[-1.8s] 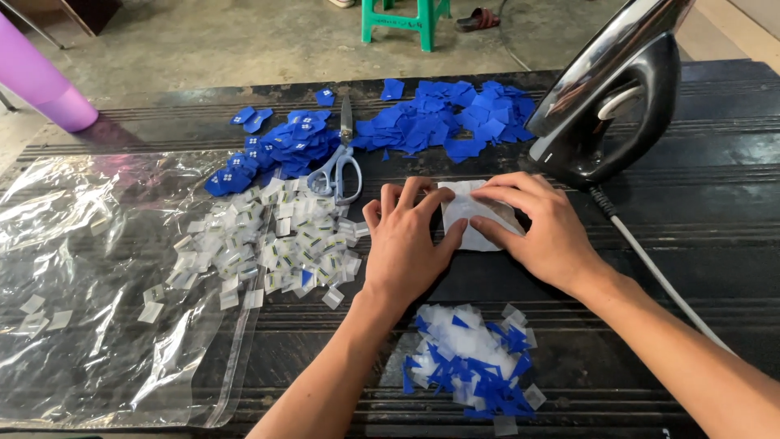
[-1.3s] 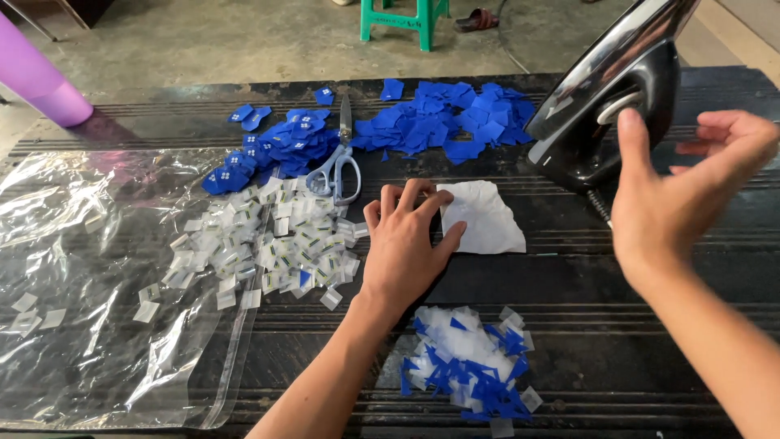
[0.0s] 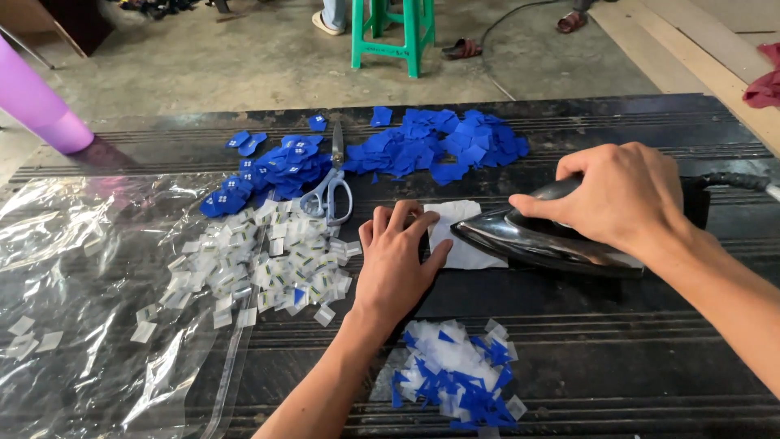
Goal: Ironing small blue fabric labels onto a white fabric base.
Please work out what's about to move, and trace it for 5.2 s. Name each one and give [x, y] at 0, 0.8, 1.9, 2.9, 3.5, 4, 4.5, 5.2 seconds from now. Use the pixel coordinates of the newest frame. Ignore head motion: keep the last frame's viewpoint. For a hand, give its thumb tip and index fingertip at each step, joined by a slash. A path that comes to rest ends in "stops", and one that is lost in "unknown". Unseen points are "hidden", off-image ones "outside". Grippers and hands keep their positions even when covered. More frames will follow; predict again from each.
black and chrome clothes iron: [570, 232] [561, 225] [560, 231] [568, 116] stops
white fabric square: [464, 235] [462, 236] [462, 237] [462, 232] [458, 227] [452, 208] [452, 206] [399, 203]
left hand: [449, 243]/[438, 220] [449, 242]/[437, 220] [449, 243]/[437, 220] [446, 236]/[435, 219] [451, 259]/[452, 241] [427, 222]/[441, 220] [427, 218]/[437, 210] [404, 228]/[396, 206]
right hand: [510, 201]/[568, 197] [503, 198]/[561, 202] [510, 204]/[561, 206] [621, 97]/[609, 126] [533, 186]/[542, 200] [465, 229]/[465, 227] [455, 247]/[453, 238] [465, 240]/[455, 234]

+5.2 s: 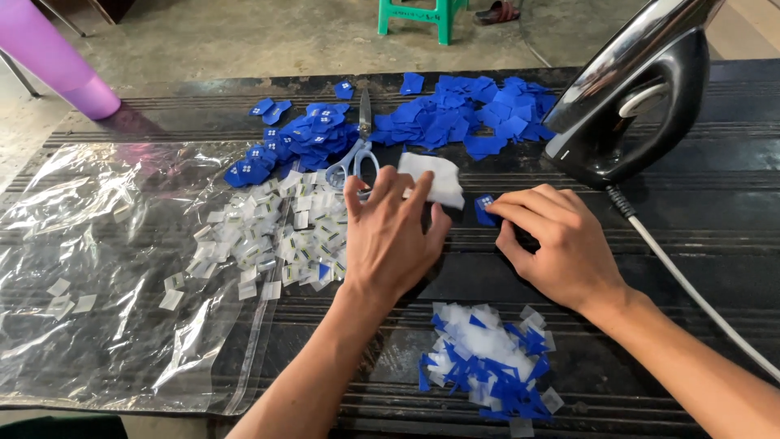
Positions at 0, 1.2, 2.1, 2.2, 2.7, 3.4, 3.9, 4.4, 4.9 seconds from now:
white fabric square: [431, 178] [405, 172] stops
blue fabric piece with white logo: [485, 211] [477, 212] [479, 205] [478, 206] [480, 207] [476, 203] [468, 199] hidden hidden
left hand: [436, 205]/[428, 180] [478, 219]/[471, 205] [475, 213]/[475, 177] [474, 211]/[473, 174] [473, 209]/[469, 175] [464, 199]/[469, 189] [460, 198]/[458, 190] [310, 110]/[312, 107] [403, 148]/[409, 137]
right hand: [503, 221]/[491, 213] [483, 212]/[485, 193] [479, 212]/[483, 197] [478, 211]/[484, 197] [486, 198]/[487, 190] [508, 314]/[500, 314] [500, 227]/[490, 215] [484, 201]/[490, 197] [480, 202]/[485, 201]

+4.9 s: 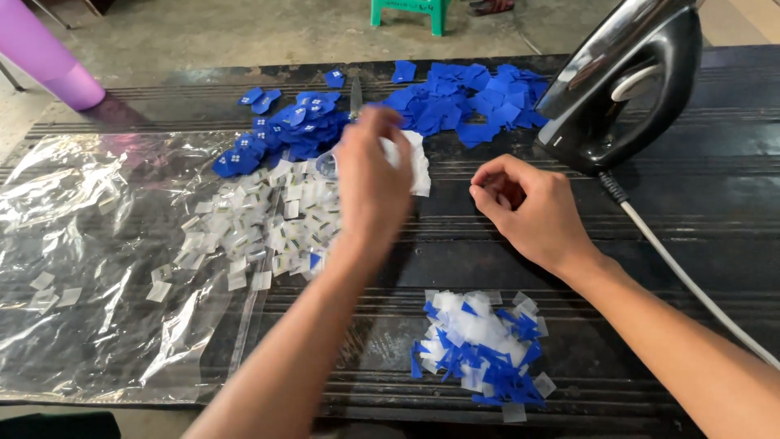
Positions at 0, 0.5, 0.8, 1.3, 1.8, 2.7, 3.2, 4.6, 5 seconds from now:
plain blue fabric piece: [477, 134] [472, 135] [469, 138] [490, 170] [482, 197] [472, 195] stops
left hand: [394, 135]/[400, 123] [443, 194]/[452, 173] [457, 195]/[473, 157] [459, 194]/[460, 147] [468, 213]/[469, 191] [406, 205]/[395, 174] [384, 211]/[391, 150] [472, 196]/[475, 185] [471, 193]/[470, 168]
right hand: [473, 189]/[478, 189] [470, 163]/[474, 137] [484, 167]/[470, 146] [508, 189]/[487, 175] [489, 207]/[491, 189] [486, 198]/[489, 171] [492, 192]/[491, 167] [477, 205]/[480, 182] [480, 206]/[483, 193]

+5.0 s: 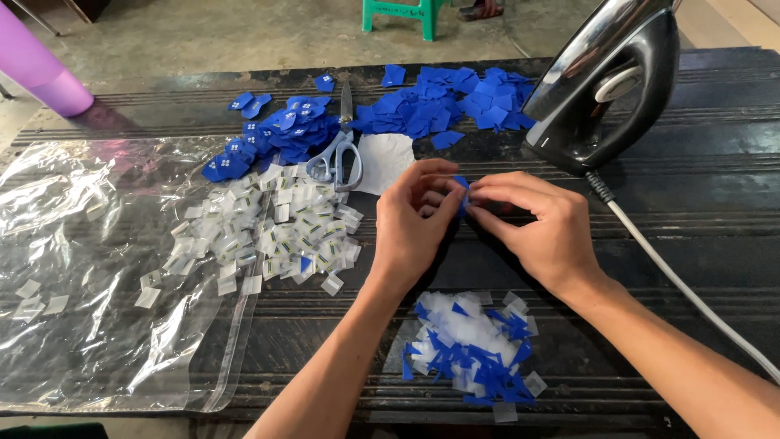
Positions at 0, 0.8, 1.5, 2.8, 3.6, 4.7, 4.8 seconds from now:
left hand: [458, 193]/[456, 169] [452, 193]/[444, 166] [441, 187]/[452, 179] [454, 214]/[451, 158] [459, 212]/[442, 149] stops
right hand: [466, 206]/[469, 193] [462, 201]/[459, 194] [455, 219]/[457, 211] [465, 206]/[464, 191] [468, 205]/[465, 187] stops

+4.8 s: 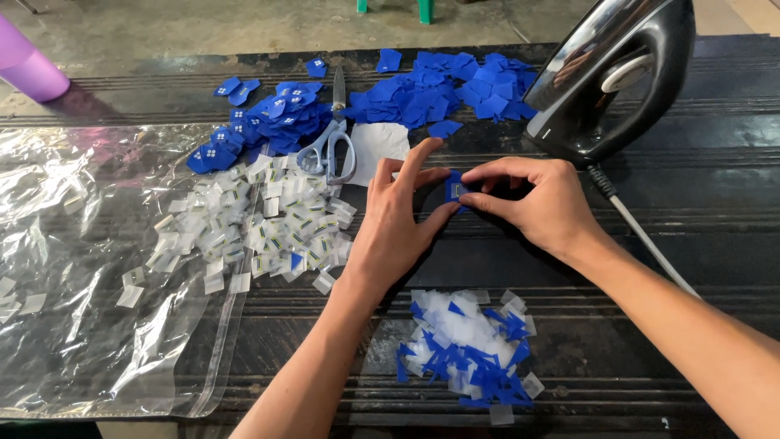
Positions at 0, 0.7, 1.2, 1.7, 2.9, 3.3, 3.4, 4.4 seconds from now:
white fabric square: [378, 151] [378, 151] [378, 151] [378, 151] [388, 141] [448, 147] [450, 151] [479, 187]
left hand: [455, 207]/[440, 137] [455, 207]/[440, 138] [455, 209]/[440, 137] [442, 188]/[430, 133] [385, 169]/[381, 96] [439, 171]/[453, 119] [448, 181]/[467, 129] [467, 214]/[459, 159]
right hand: [467, 202]/[465, 178] [467, 201]/[466, 176] [468, 197]/[471, 169] [464, 197]/[470, 163] [490, 159]/[481, 154] [485, 120]/[456, 159] [488, 116]/[460, 160] [500, 186]/[504, 164]

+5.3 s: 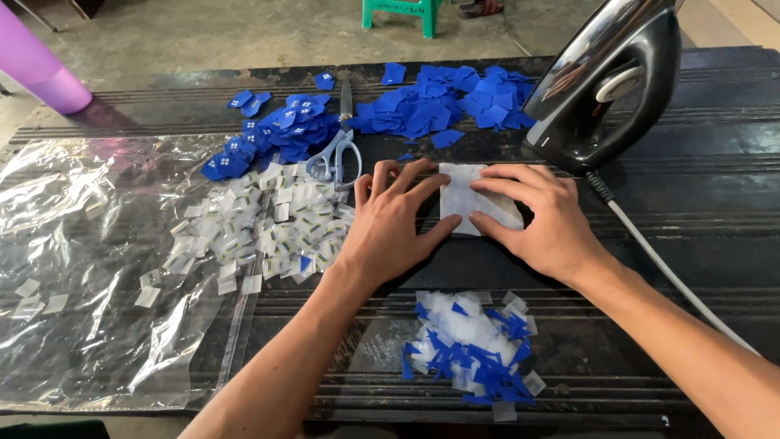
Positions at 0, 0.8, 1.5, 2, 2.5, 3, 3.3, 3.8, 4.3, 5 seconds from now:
black and chrome clothes iron: [604, 74] [604, 74] [602, 72] [627, 71] [581, 195] [578, 197] stops
right hand: [470, 218]/[473, 187] [479, 204]/[480, 176] [624, 69]/[648, 87] [664, 10]/[708, 34] [533, 170]/[597, 162] [531, 179]/[594, 164] [530, 183]/[593, 168] [534, 177]/[586, 178] [528, 176]/[588, 180] [529, 180]/[581, 183]

